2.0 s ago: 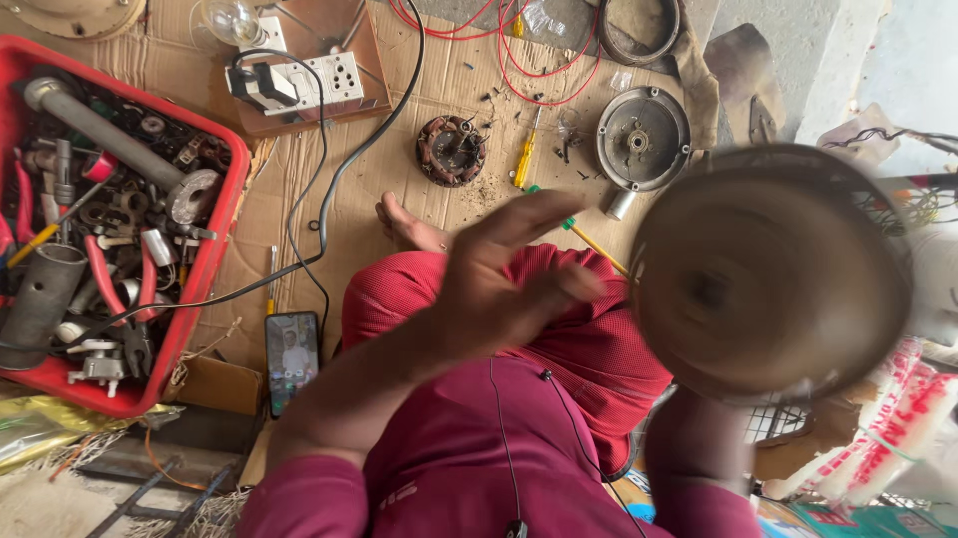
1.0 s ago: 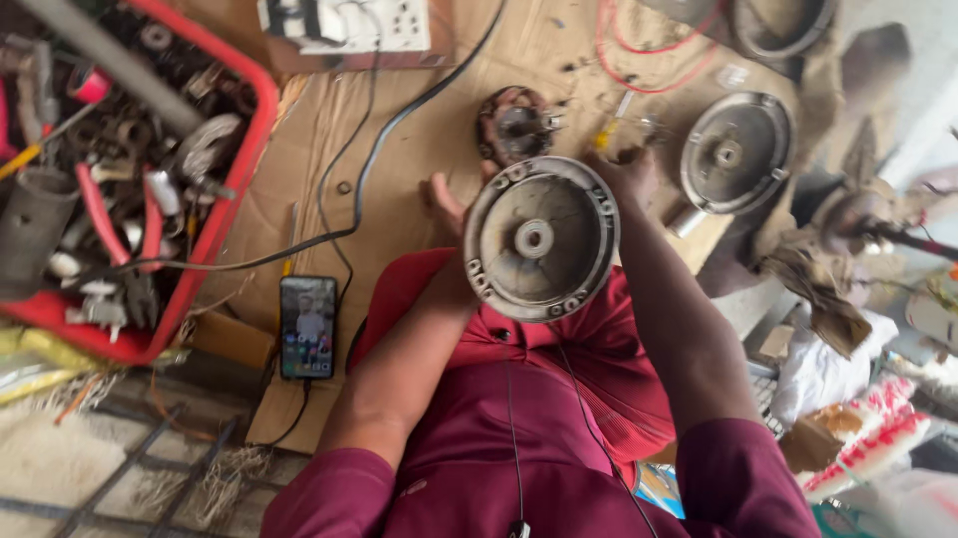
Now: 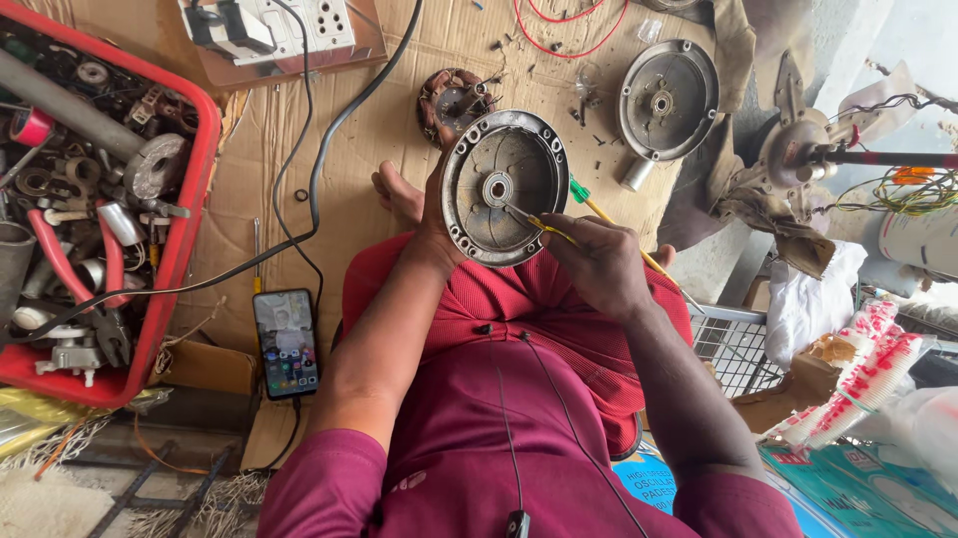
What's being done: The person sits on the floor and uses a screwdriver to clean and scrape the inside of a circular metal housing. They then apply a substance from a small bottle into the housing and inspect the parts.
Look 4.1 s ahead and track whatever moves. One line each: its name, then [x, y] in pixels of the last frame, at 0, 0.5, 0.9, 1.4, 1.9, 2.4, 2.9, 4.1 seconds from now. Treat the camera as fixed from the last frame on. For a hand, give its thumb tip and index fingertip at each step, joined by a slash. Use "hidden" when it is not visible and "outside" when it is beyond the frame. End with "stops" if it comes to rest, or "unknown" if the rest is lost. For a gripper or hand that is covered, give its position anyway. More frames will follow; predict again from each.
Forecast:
deep round metal motor housing with many rim holes: [504, 188] [510, 189] [513, 216] [513, 235] [506, 210] [511, 225] [512, 223] [505, 217]
small yellow-handled screwdriver: [542, 226] [532, 223] [519, 246] [541, 243] [523, 242] [539, 243] [542, 242] [519, 234]
left hand: [447, 134]/[503, 131] [453, 131]/[518, 135] [488, 160]/[538, 179] [496, 165]/[557, 200] [472, 151]/[532, 172] [482, 157]/[537, 181] [486, 154]/[533, 175] [474, 146]/[524, 163]
right hand: [547, 241]/[544, 217] [546, 234]/[544, 215] [527, 254]/[525, 239] [553, 239]/[540, 237] [518, 253]/[516, 237] [555, 235]/[540, 239] [555, 229]/[544, 237] [527, 235]/[529, 234]

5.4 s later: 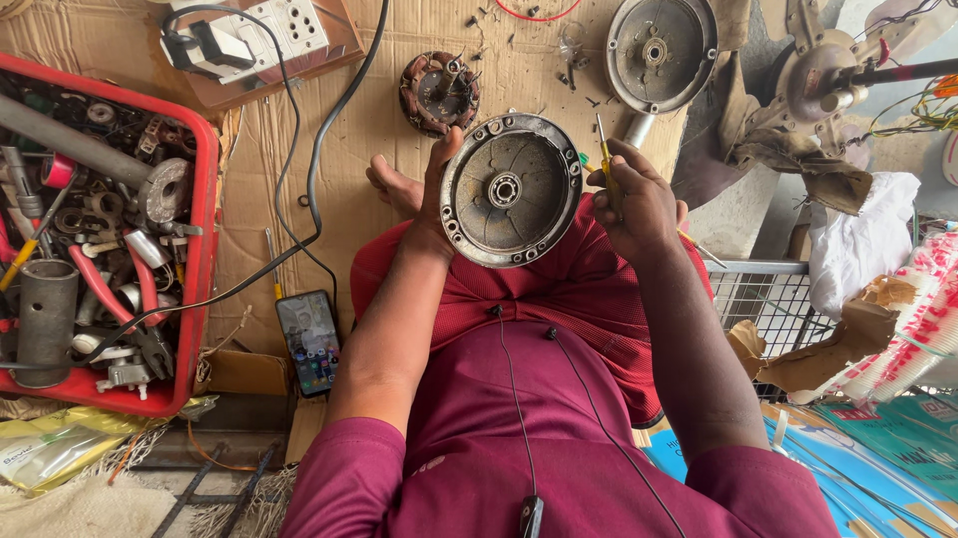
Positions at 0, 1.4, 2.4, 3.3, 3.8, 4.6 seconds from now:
small yellow-handled screwdriver: [606, 161] [623, 147] [543, 221] [543, 218] [546, 210] [587, 171]
left hand: [451, 124]/[509, 129] [411, 126]/[483, 114] [401, 136]/[457, 116] [439, 130]/[498, 128] [444, 123]/[503, 124] [438, 114]/[515, 117]
right hand: [617, 161]/[609, 141] [633, 166]/[630, 144] [558, 236]/[552, 214] [557, 232]/[554, 214] [562, 222]/[555, 206] [599, 186]/[588, 170]

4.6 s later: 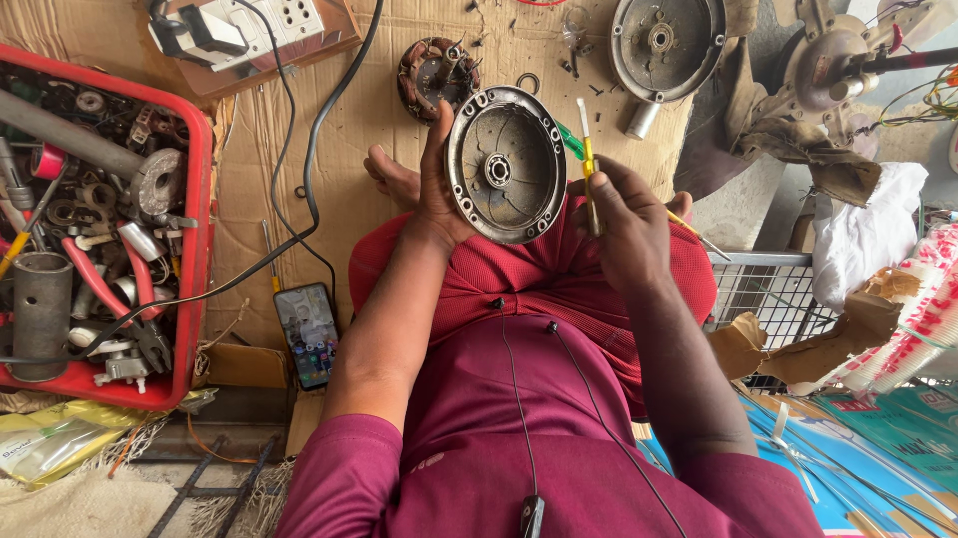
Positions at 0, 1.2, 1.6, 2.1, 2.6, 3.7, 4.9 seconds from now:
deep round metal motor housing with many rim holes: [506, 164] [502, 157] [560, 79] outside outside stops
shallow round metal motor cover with four rim holes: [666, 42] [666, 42] [666, 42] [666, 42] [710, 19] [476, 139] [484, 175]
small yellow-handled screwdriver: [588, 161] [601, 135] stops
left hand: [436, 102]/[515, 105] [427, 131]/[492, 131] [460, 151]/[511, 162] [482, 173]/[521, 189] [487, 181]/[513, 190] [400, 118]/[473, 99] [447, 136]/[422, 138]
right hand: [601, 177]/[589, 160] [580, 174]/[569, 173] [624, 151]/[615, 141] [588, 29]/[601, 22] [715, 78]/[705, 84] [517, 216]/[506, 198] [571, 154]/[557, 142]

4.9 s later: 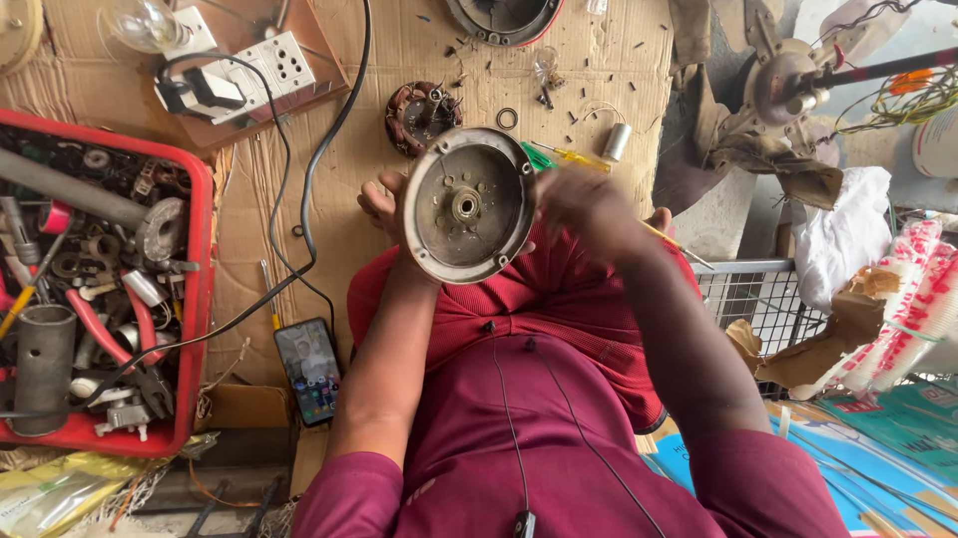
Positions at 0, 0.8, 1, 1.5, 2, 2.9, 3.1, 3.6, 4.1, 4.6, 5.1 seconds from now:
shallow round metal motor cover with four rim holes: [470, 205] [469, 199] [473, 201] [479, 204] [488, 214] [497, 250] [496, 247] [485, 248] [461, 220] [446, 210] [449, 212]
small yellow-handled screwdriver: [579, 160] [608, 149] [573, 214] [529, 217] [528, 226] hidden hidden hidden [535, 213] [509, 226] [511, 232]
left hand: [434, 171]/[410, 175] [442, 180]/[394, 166] [441, 173]/[439, 158] [435, 163]/[464, 150] [446, 176]/[482, 168] [465, 207]/[499, 204] [466, 209]/[499, 206] [488, 170]/[530, 166] [475, 128]/[525, 110] [427, 146]/[481, 126] [428, 148]/[486, 132]
right hand: [552, 180]/[538, 170] [595, 183]/[611, 164] [579, 228]/[574, 208] [546, 235]/[539, 210] [550, 240]/[528, 220] [545, 223]/[524, 213] [537, 219]/[516, 210] [553, 231]/[536, 217] [555, 228]/[546, 202] [536, 241]/[522, 213] [529, 241]/[511, 217]

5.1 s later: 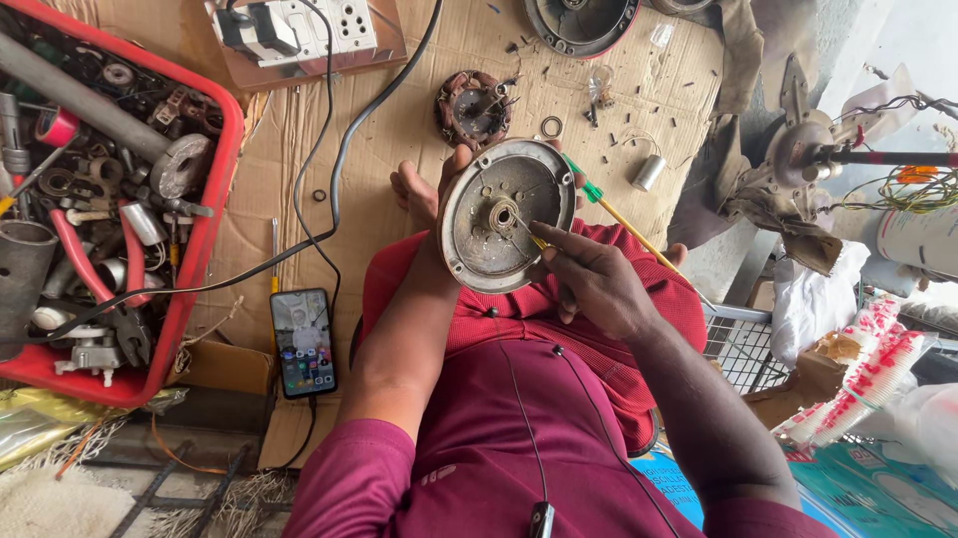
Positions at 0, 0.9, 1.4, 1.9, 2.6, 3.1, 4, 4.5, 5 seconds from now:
shallow round metal motor cover with four rim holes: [506, 215] [509, 206] [511, 206] [509, 207] [497, 194] [494, 197] [499, 204] [497, 202] [490, 209]
small yellow-handled screwdriver: [540, 244] [526, 235] [524, 233] [530, 237] [511, 223] [525, 227] [529, 225] [517, 232] [630, 194]
left hand: [467, 142]/[525, 138] [475, 141]/[541, 136] [479, 148]/[533, 138] [466, 144]/[533, 133] [459, 137]/[517, 127] [438, 130]/[495, 124] [452, 133]/[523, 141] [448, 139]/[509, 137] [458, 151]/[432, 123]
right hand: [551, 254]/[534, 227] [531, 244]/[522, 226] [528, 239]/[515, 260] [542, 233]/[516, 257] [511, 226]/[502, 244] [530, 238]/[526, 216] [525, 244]/[518, 219] [514, 246]/[509, 221] [618, 216]/[624, 194]

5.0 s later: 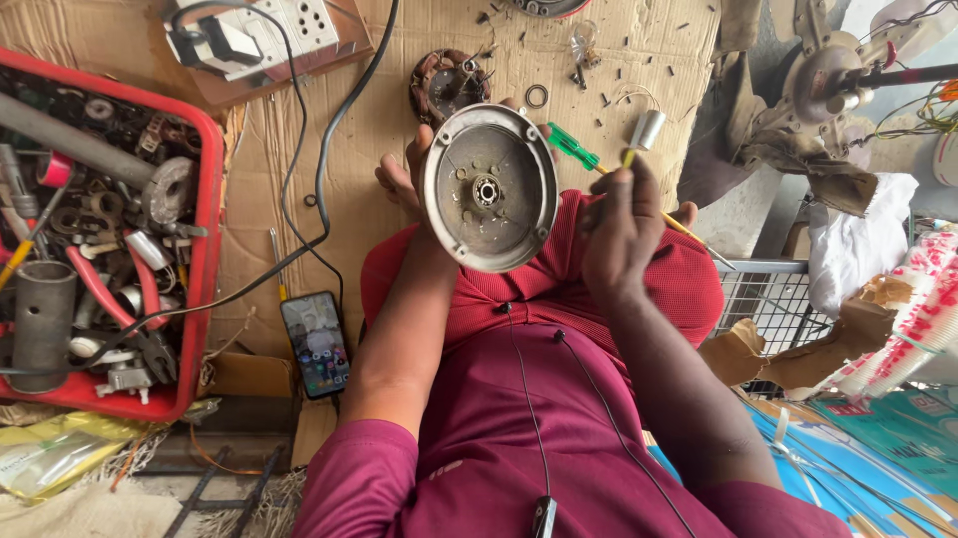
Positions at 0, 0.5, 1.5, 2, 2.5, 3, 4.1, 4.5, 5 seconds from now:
shallow round metal motor cover with four rim holes: [489, 188] [490, 205] [483, 210] [490, 208] [502, 222] [515, 211] [568, 185] [577, 148] [545, 146]
small yellow-handled screwdriver: [630, 154] [629, 169] [604, 172] [604, 153] stops
left hand: [447, 134]/[419, 107] [456, 144]/[393, 125] [474, 156]/[428, 124] [461, 147]/[418, 118] [471, 152]/[513, 140] [508, 165]/[549, 146] [549, 144]/[579, 164] [535, 122]/[550, 116] [548, 84]/[556, 79]
right hand: [622, 178]/[627, 154] [630, 184]/[623, 170] [612, 146]/[624, 131] [520, 256]/[510, 216] [511, 289]/[500, 214] [543, 233]/[517, 211] [586, 177]/[565, 159] [564, 124]/[546, 117] [552, 139]/[529, 137]

